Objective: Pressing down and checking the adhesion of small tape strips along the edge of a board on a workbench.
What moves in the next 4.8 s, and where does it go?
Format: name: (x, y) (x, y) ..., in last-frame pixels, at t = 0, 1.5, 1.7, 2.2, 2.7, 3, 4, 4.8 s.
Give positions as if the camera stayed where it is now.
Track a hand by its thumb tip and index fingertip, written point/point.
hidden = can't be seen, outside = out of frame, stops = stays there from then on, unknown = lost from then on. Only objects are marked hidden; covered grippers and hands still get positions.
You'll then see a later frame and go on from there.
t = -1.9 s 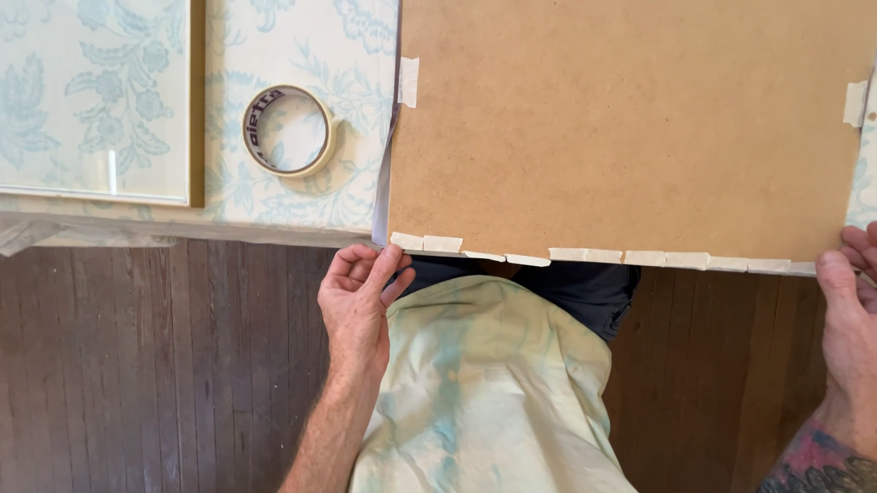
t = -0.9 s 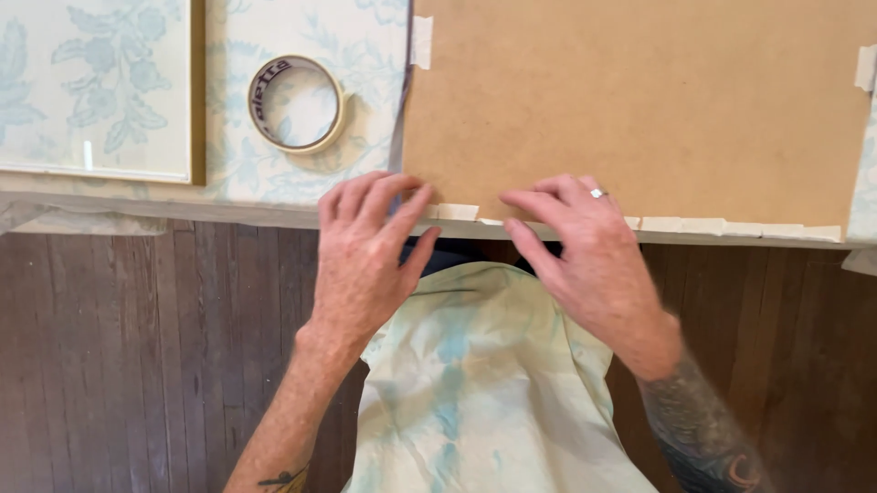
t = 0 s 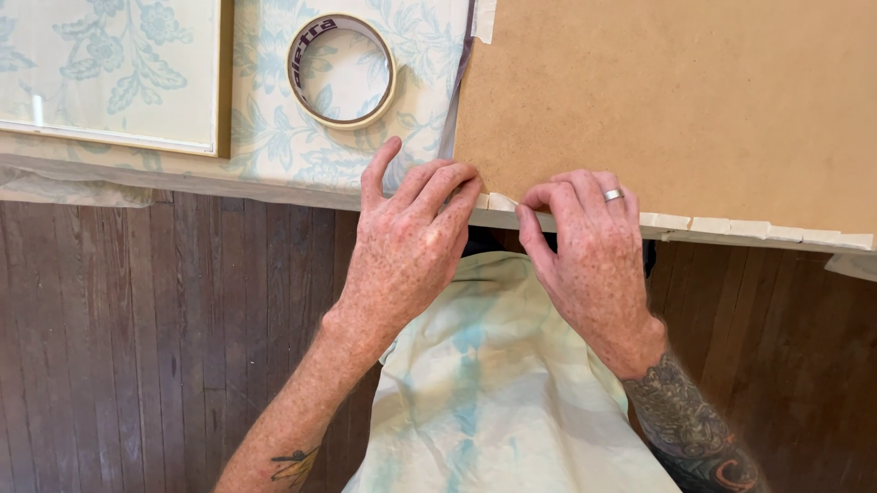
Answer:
left hand: (452, 205)/(476, 182) (449, 187)/(466, 181) (452, 188)/(466, 183) (457, 197)/(467, 182) (455, 195)/(464, 179) (457, 193)/(464, 180) (451, 196)/(462, 182) (466, 201)/(465, 208)
right hand: (523, 207)/(532, 206) (509, 219)/(515, 216) (511, 221)/(515, 219) (519, 208)/(516, 197) (495, 199)/(488, 201) (505, 193)/(496, 196) (485, 195)/(491, 199) (496, 236)/(514, 174)

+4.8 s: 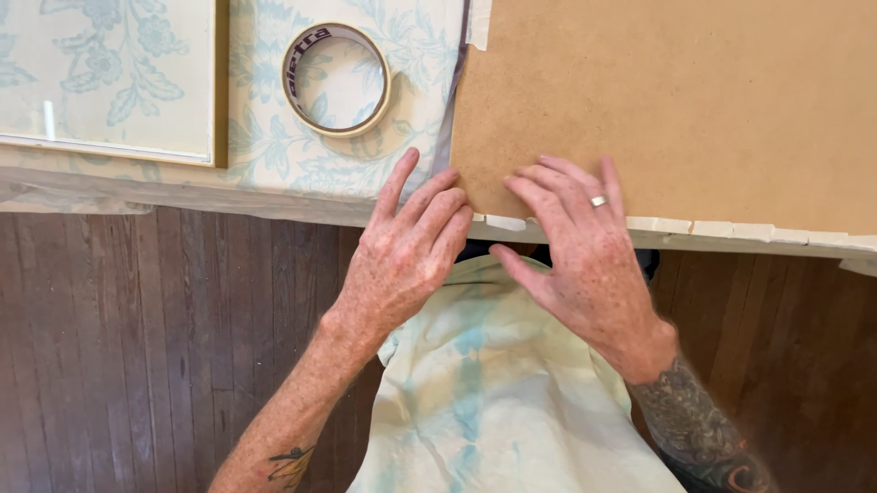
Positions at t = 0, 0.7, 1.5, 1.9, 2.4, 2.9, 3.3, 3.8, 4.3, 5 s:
left hand: (461, 209)/(461, 215) (474, 224)/(462, 231) (528, 221)/(531, 209) (531, 224)/(534, 213) (593, 222)/(590, 217) (591, 237)/(592, 232) (619, 225)/(617, 224) (631, 222)/(627, 233) (632, 228)/(617, 223) (627, 222)/(631, 217)
right hand: (493, 242)/(510, 181) (506, 223)/(511, 226) (557, 227)/(567, 221) (558, 231)/(561, 232) (599, 229)/(607, 223) (606, 237)/(607, 232) (658, 230)/(662, 211) (671, 228)/(676, 218) (640, 225)/(634, 219) (637, 218)/(647, 214)

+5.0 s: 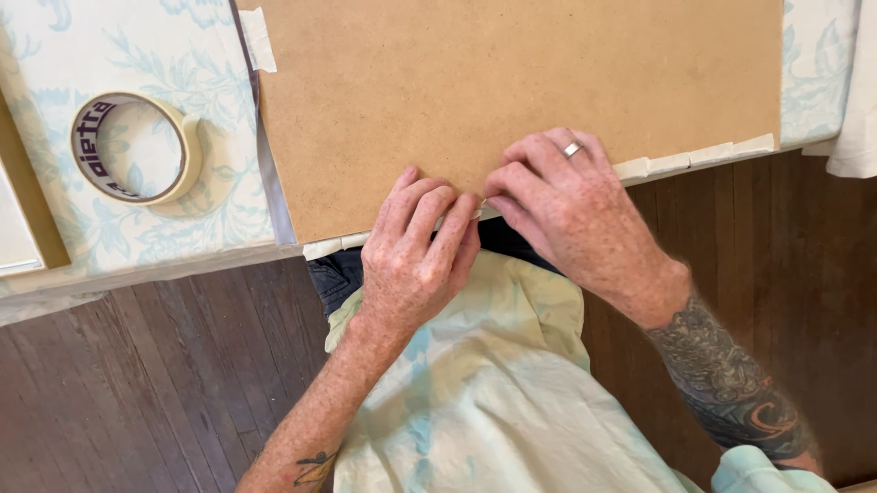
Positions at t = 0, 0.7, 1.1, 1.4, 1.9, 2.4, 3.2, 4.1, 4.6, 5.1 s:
left hand: (466, 206)/(470, 200) (494, 195)/(495, 195) (498, 206)/(495, 203) (496, 207)/(493, 209) (494, 209)/(492, 214) (481, 207)/(477, 197) (477, 215)/(480, 219) (483, 217)/(489, 216) stops
right hand: (493, 193)/(497, 189) (548, 189)/(541, 175) (545, 190)/(540, 174) (525, 202)/(538, 176) (521, 206)/(515, 206) (518, 208)/(514, 207) (520, 209)/(524, 209) (513, 208)/(502, 210) (508, 206)/(504, 208) (505, 207)/(504, 209)

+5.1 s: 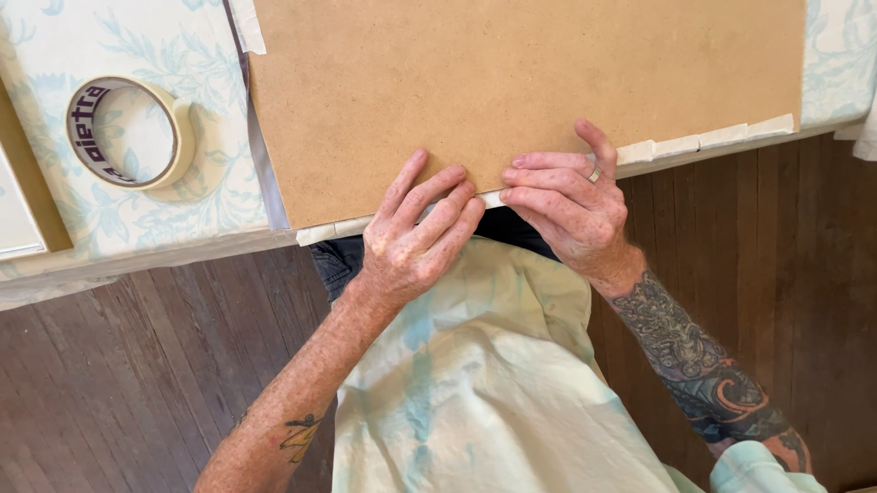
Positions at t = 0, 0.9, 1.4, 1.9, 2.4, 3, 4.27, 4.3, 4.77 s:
brown backing board with taped edges: (526, 88) (526, 88) (526, 88) (526, 88) (526, 88) (526, 88) (526, 88) (526, 88) (533, 8)
left hand: (472, 207)/(481, 203) (483, 186)/(478, 191) (483, 191)/(469, 199) (482, 184)/(461, 184) (479, 182)/(449, 176) (487, 174)/(463, 155) (483, 173)/(470, 151) (481, 192)/(467, 153) (438, 204)/(456, 183)
right hand: (499, 193)/(498, 195) (499, 181)/(506, 182) (502, 189)/(514, 156) (505, 188)/(519, 148) (515, 177)/(525, 144) (512, 179)/(524, 153) (540, 176)/(553, 139) (549, 188)/(556, 140) (594, 168)/(561, 151)

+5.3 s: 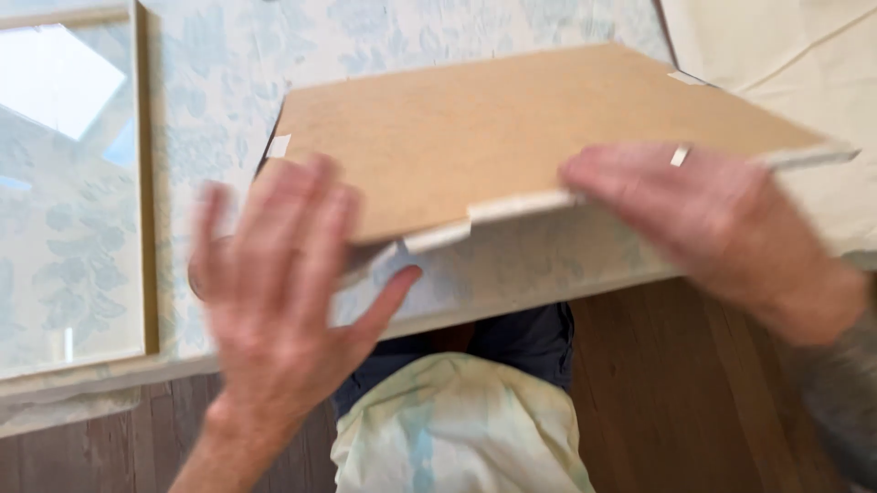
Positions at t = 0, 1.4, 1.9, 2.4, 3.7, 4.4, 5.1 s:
brown backing board with taped edges: (493, 140) outside outside outside (444, 218) stops
left hand: (424, 253)/(343, 188) outside outside outside (326, 358)/(327, 362) (372, 368)/(342, 319) (419, 322)/(426, 318)

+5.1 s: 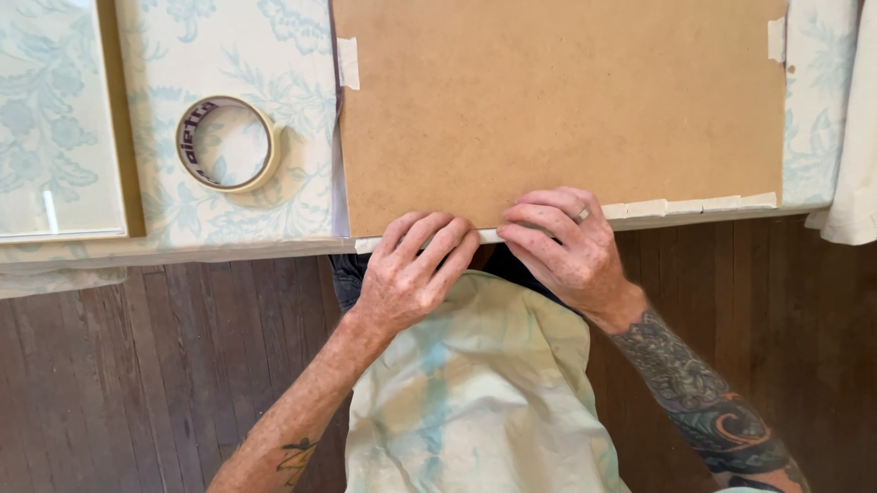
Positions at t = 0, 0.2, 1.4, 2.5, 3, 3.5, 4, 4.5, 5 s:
left hand: (470, 241)/(477, 237) (472, 240)/(477, 237) (477, 232)/(480, 238) (474, 237)/(475, 239) (472, 246)/(475, 241) (480, 239)/(478, 238) (475, 227)/(472, 235) (481, 231)/(465, 236) (473, 223)/(459, 227)
right hand: (501, 230)/(499, 232) (498, 233)/(495, 237) (510, 232)/(504, 234) (504, 225)/(506, 232) (503, 226)/(500, 228) (501, 232)/(501, 234) (497, 225)/(507, 223) (494, 233)/(516, 228) (491, 232)/(522, 217)

